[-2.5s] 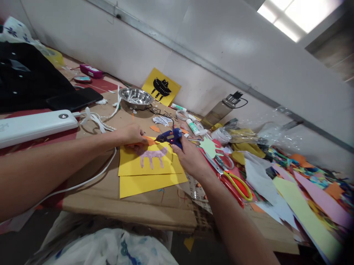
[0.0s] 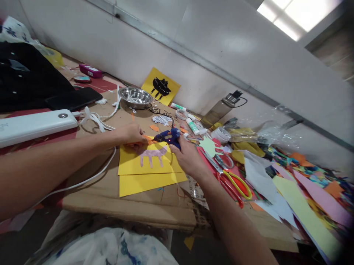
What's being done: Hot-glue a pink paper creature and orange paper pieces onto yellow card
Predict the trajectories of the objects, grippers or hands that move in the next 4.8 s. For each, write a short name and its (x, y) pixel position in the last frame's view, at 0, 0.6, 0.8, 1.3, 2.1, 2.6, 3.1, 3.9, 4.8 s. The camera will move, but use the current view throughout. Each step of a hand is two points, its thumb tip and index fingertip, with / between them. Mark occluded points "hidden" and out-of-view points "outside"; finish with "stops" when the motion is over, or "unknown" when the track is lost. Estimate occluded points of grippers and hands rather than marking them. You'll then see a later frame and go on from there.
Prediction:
blue hot glue gun: (170, 136) (172, 137) (175, 139) (171, 137) (187, 134) (182, 133) (189, 132) (193, 135) (193, 135)
pink and orange paper piece: (147, 138) (147, 139) (147, 140) (147, 139) (149, 139) (149, 138) (154, 136) (159, 140) (157, 139)
left hand: (149, 144)/(141, 147) (148, 144)/(140, 147) (147, 145)/(140, 146) (148, 145)/(140, 146) (152, 143)/(142, 144) (152, 142)/(142, 143) (153, 140)/(148, 141) (156, 142)/(155, 143) (157, 141)/(155, 144)
right hand: (171, 145)/(171, 140) (173, 146)/(173, 141) (176, 147)/(176, 144) (172, 145)/(171, 139) (189, 132)/(190, 141) (184, 131)/(186, 140) (192, 129)/(192, 138) (170, 131)/(164, 137) (166, 138)/(163, 134)

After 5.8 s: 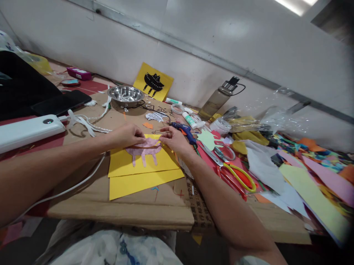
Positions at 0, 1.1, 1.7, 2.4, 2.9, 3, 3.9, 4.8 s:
left hand: (146, 141)/(140, 146) (147, 141)/(142, 143) (149, 141)/(142, 143) (150, 145)/(144, 144) (148, 145)/(145, 139) (150, 143)/(149, 138) (138, 140)/(147, 137) (134, 142)/(139, 139)

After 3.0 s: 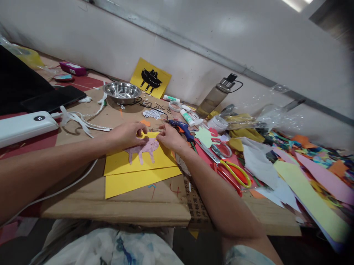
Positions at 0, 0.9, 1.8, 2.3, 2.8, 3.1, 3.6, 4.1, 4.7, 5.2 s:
left hand: (147, 140)/(146, 135) (135, 137)/(144, 135) (131, 140)/(136, 137) (136, 144)/(138, 143) (135, 144)/(146, 148) (136, 143)/(148, 144) (138, 146)/(149, 147) stops

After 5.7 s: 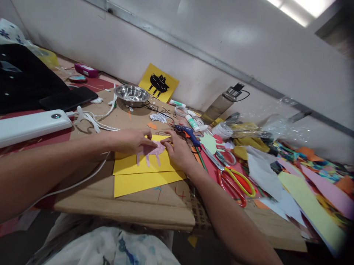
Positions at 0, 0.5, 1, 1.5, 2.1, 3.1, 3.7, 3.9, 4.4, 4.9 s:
pink and orange paper piece: (153, 147) (152, 146) (151, 146) (154, 150) (153, 148) (139, 147) (138, 147) (138, 148) (145, 147) (145, 147)
left hand: (144, 148)/(157, 149) (141, 143)/(147, 147) (139, 146)/(147, 149) (151, 152)/(159, 149) (153, 155)/(156, 147) (129, 141)/(133, 143) (125, 140)/(130, 142) (125, 140)/(130, 143) (144, 135)/(142, 136) (151, 138)/(153, 139)
right hand: (166, 143)/(162, 133) (159, 144)/(163, 130) (157, 145)/(162, 132) (158, 144)/(163, 131) (161, 141)/(166, 130) (148, 153)/(143, 152) (140, 157)/(135, 149) (140, 157)/(135, 147) (159, 141)/(160, 144) (158, 138)/(151, 138)

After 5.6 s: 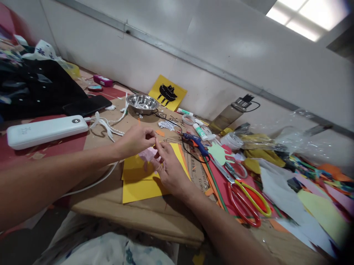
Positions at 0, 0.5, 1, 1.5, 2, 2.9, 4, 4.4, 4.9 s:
pink and orange paper piece: (149, 153) (149, 153) (157, 153) (157, 153) (162, 153) (155, 152) stops
left hand: (154, 140)/(154, 144) (150, 125)/(141, 135) (153, 147)/(155, 149) (151, 149)/(156, 150) (157, 156)/(160, 155) (154, 140)/(155, 142) (149, 144)/(151, 143) (149, 145)/(152, 141) (149, 145)/(153, 139)
right hand: (151, 159)/(149, 138) (180, 141)/(176, 153) (167, 151)/(164, 146) (171, 147)/(169, 140) (176, 146)/(173, 138) (165, 153)/(161, 142) (175, 172)/(179, 159) (175, 167)/(177, 147) (175, 166)/(180, 146)

